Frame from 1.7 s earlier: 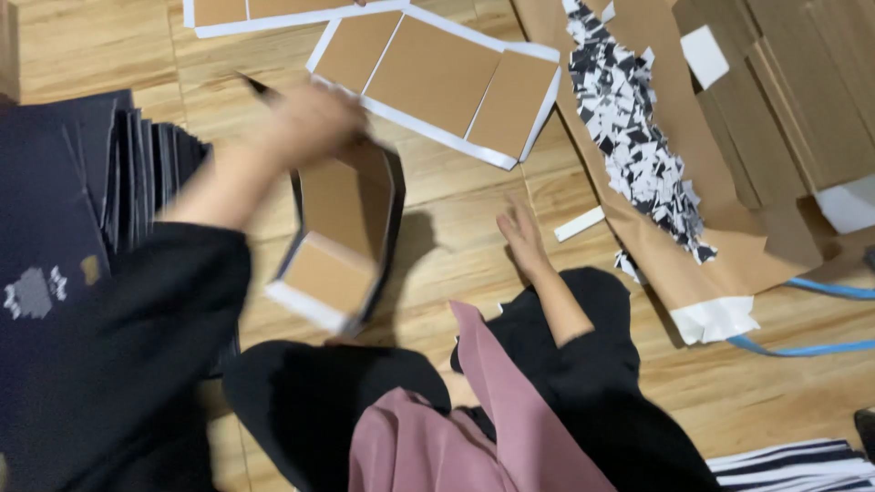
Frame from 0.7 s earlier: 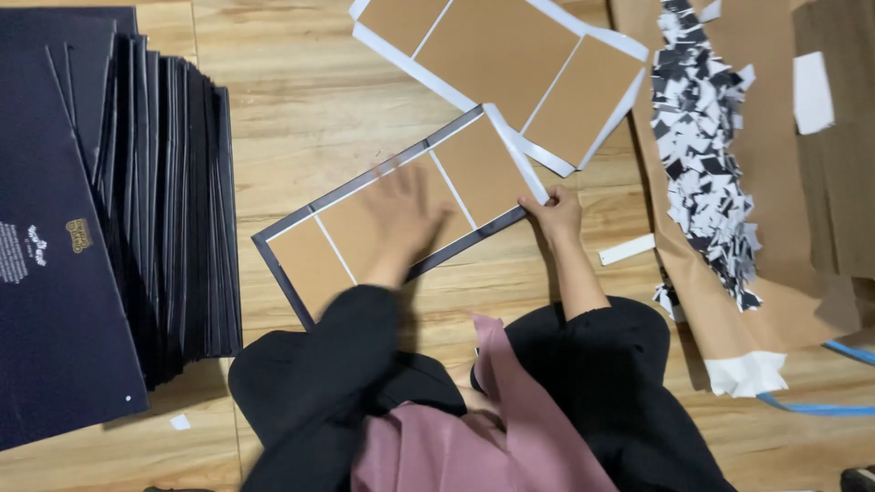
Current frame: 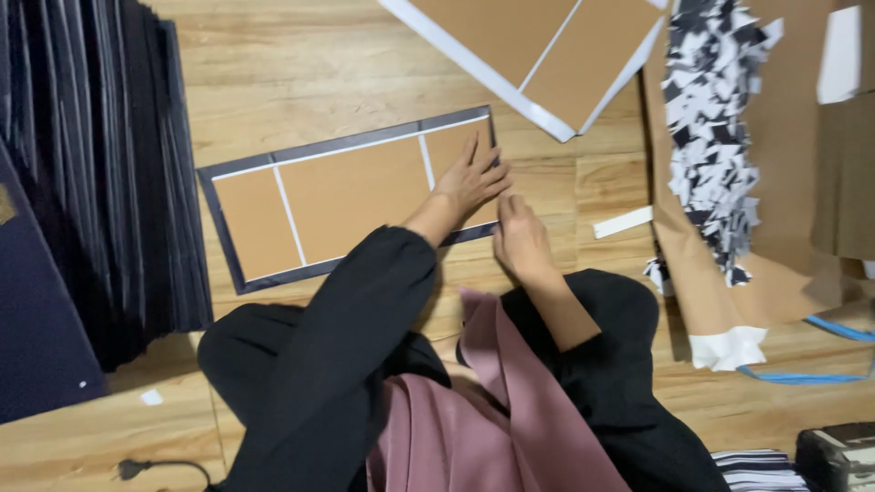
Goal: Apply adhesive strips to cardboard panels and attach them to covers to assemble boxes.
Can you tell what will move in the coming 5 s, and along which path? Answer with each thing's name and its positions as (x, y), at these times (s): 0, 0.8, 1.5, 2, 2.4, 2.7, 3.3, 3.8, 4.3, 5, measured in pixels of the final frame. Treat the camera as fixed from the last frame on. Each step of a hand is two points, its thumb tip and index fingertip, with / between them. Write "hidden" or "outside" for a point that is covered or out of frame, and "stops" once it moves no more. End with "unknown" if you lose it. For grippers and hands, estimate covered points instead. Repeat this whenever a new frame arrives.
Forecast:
cardboard panel with navy cover: (355, 195) (356, 200) (354, 199) (354, 207) (359, 198) (376, 199) outside outside stops
small white folding stick: (623, 223) (600, 189) (498, 210) (483, 111) (500, 295) stops
left hand: (486, 197)/(510, 183) (489, 217)/(504, 177) (488, 209)/(496, 161) (473, 186)/(475, 138) (409, 170)/(368, 145) (295, 221)/(287, 245) outside (73, 413)/(64, 423) outside (417, 193)/(391, 150)
right hand: (496, 230)/(499, 203) (590, 196)/(607, 191) (504, 216)/(506, 211) (486, 121)/(491, 118) (507, 219)/(516, 210) (477, 210)/(490, 192) outside (141, 473)/(101, 472) (424, 244)/(422, 221) outside

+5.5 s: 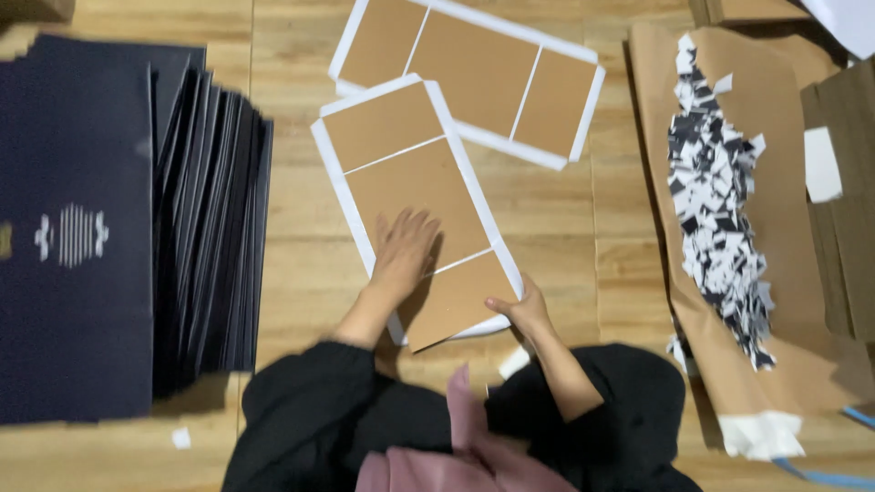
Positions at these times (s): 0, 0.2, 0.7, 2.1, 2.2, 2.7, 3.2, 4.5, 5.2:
cardboard panel with navy cover: (414, 212) (395, 228) (400, 199) (383, 222) (379, 221) (367, 209) (364, 197) (336, 199) (326, 198)
small white folding stick: (514, 362) (514, 362) (514, 362) (513, 352) (519, 357) (463, 240) (474, 304) (438, 245) (403, 190)
left hand: (428, 254)/(439, 217) (471, 237)/(489, 224) (433, 226)/(466, 188) (453, 258)/(463, 223) (456, 258)/(462, 224) (433, 242)/(446, 228) (429, 222)/(441, 199) (396, 182)/(408, 159) (373, 167)/(386, 145)
right hand: (479, 294)/(499, 267) (491, 301)/(509, 268) (486, 291)/(509, 280) (524, 352)/(506, 323) (533, 351)/(519, 335) (474, 250)/(473, 243) (495, 300)/(488, 301) (448, 241)/(447, 235) (419, 197)/(419, 198)

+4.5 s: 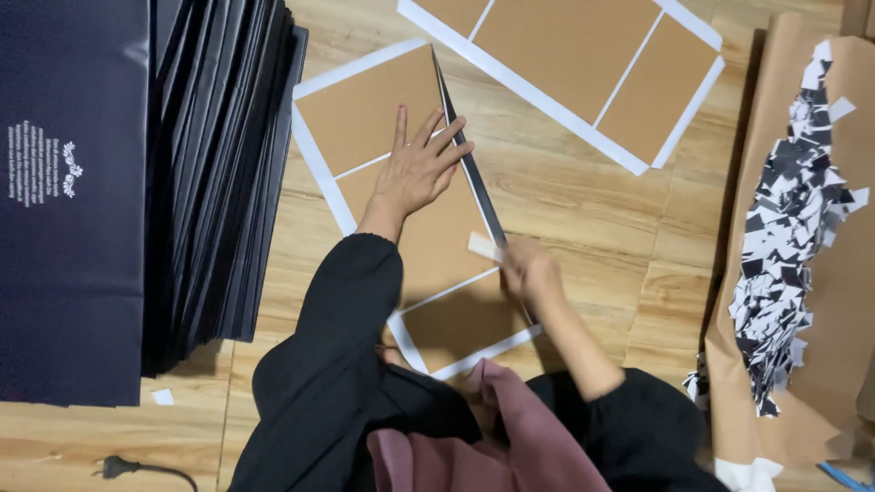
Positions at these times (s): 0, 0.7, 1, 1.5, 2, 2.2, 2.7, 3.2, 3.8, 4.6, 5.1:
cardboard panel with navy cover: (417, 216) (414, 212) (420, 220) (424, 213) (421, 214) (420, 207) (412, 222) (429, 233) (515, 258) (453, 234) (442, 214)
small white folding stick: (485, 247) (459, 176) (448, 63) (436, 62) (464, 121) (458, 170) (474, 261) (517, 322) (662, 356) (665, 345) (665, 345)
left hand: (455, 166)/(476, 141) (430, 140)/(452, 116) (435, 137)/(444, 119) (436, 129)/(435, 126) (417, 137)/(427, 97) (418, 128)/(433, 85) (439, 157)/(464, 128) (490, 277)/(528, 245) (585, 300)/(597, 274) (469, 223)/(488, 195) (474, 238)/(526, 202)
right hand: (501, 248)/(501, 242) (479, 191)/(479, 192) (458, 79)/(462, 70) (449, 89)/(450, 88) (474, 147)/(475, 145) (472, 177)/(474, 173) (495, 257)/(494, 254) (525, 348)/(528, 341) (644, 338)/(666, 322) (516, 288)/(544, 249) (536, 303)/(556, 284)

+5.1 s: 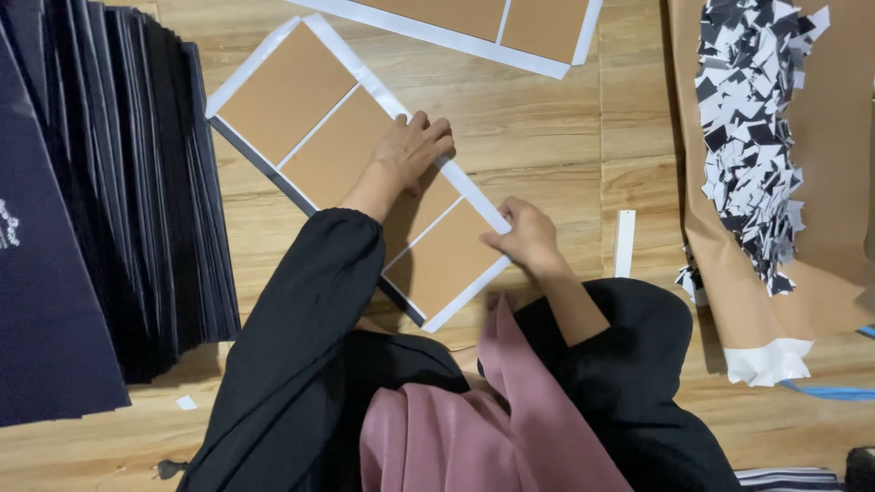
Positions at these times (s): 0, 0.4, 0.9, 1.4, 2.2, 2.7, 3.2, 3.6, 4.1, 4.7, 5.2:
cardboard panel with navy cover: (366, 178) (361, 180) (357, 185) (349, 185) (346, 180) (345, 188) (348, 183) (351, 188) (351, 185) (379, 193) (372, 186)
small white folding stick: (625, 243) (625, 243) (616, 227) (458, 257) (421, 151) (422, 179) (412, 134) (382, 167) (341, 70) (386, 100) (352, 111)
left hand: (410, 193)/(448, 142) (436, 230)/(471, 189) (446, 243)/(453, 193) (432, 228)/(440, 198) (387, 165)/(397, 143) (382, 159)/(390, 142) (355, 145)/(363, 107) (347, 111)/(357, 70) (321, 96)/(327, 70) (341, 116)/(325, 73) (312, 115)/(307, 84)
right hand: (483, 238)/(500, 214) (476, 245)/(471, 216) (606, 241)/(626, 232) (471, 257)/(468, 259) (436, 175)/(435, 169) (442, 187)/(435, 186) (420, 154)/(417, 144) (395, 174)/(392, 173) (349, 87)/(349, 79) (384, 111)/(386, 98) (361, 115)/(364, 118)

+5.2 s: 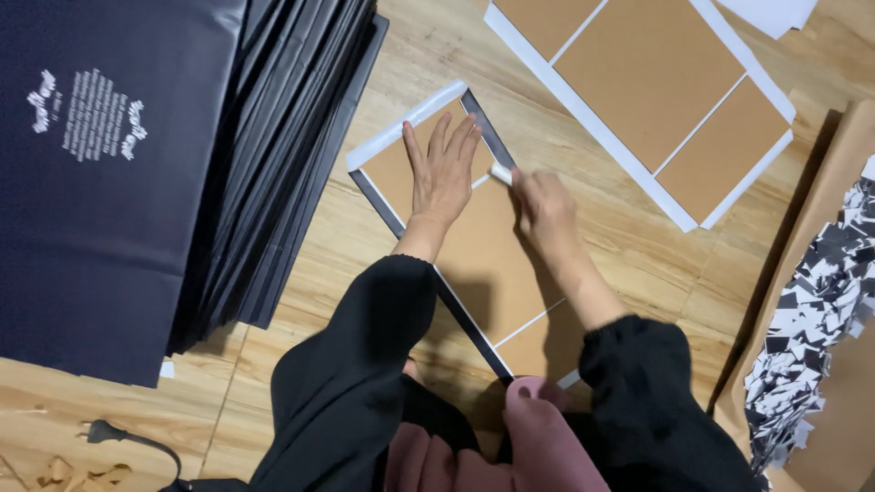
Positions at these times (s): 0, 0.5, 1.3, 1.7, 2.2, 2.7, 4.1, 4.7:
cardboard panel with navy cover: (485, 253) (478, 252) (488, 261) (501, 270) (495, 268) (480, 292) (466, 297) (458, 291)
small white folding stick: (503, 175) (467, 107) (572, 283) (661, 369) (678, 383) (678, 383) (650, 311) (562, 364)
left hand: (465, 158)/(478, 130) (469, 155)/(476, 137) (551, 287)/(576, 251) (544, 339)/(594, 301) (575, 275)/(591, 244) (591, 312)/(605, 263) (588, 328)/(606, 311) (584, 319)/(610, 310)
right hand: (517, 188)/(518, 192) (482, 123)/(483, 120) (584, 306)/(590, 306) (663, 388)/(693, 388) (578, 358)/(591, 350) (568, 347)/(602, 334) (638, 324)/(657, 318) (573, 384)/(569, 375)

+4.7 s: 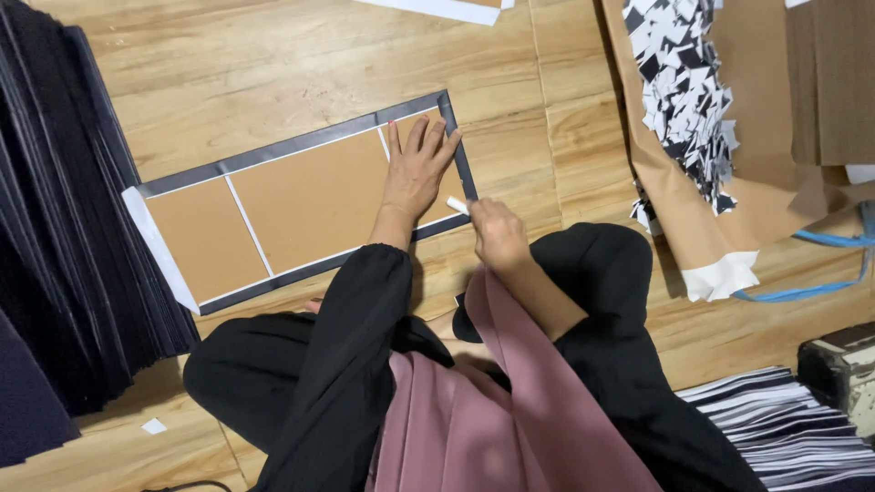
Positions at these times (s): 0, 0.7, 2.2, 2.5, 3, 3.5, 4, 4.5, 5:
cardboard panel with navy cover: (312, 202) (317, 197) (318, 215) (320, 209) (333, 199) (318, 6) (364, 201) (337, 193) (343, 197)
small white folding stick: (459, 206) (451, 88) hidden (573, 180) stops
left hand: (443, 153)/(458, 129) (451, 192)/(464, 176) (443, 173)/(452, 173) (452, 177)/(461, 175) (450, 178)/(470, 171) unknown
right hand: (476, 216)/(470, 212) (462, 105)/(457, 86) (545, 198)/(579, 163) (526, 195)/(548, 167) (523, 170)/(539, 147) (654, 169)/(548, 144) (486, 156)/(500, 134) (481, 164)/(472, 125) (546, 174)/(579, 150)

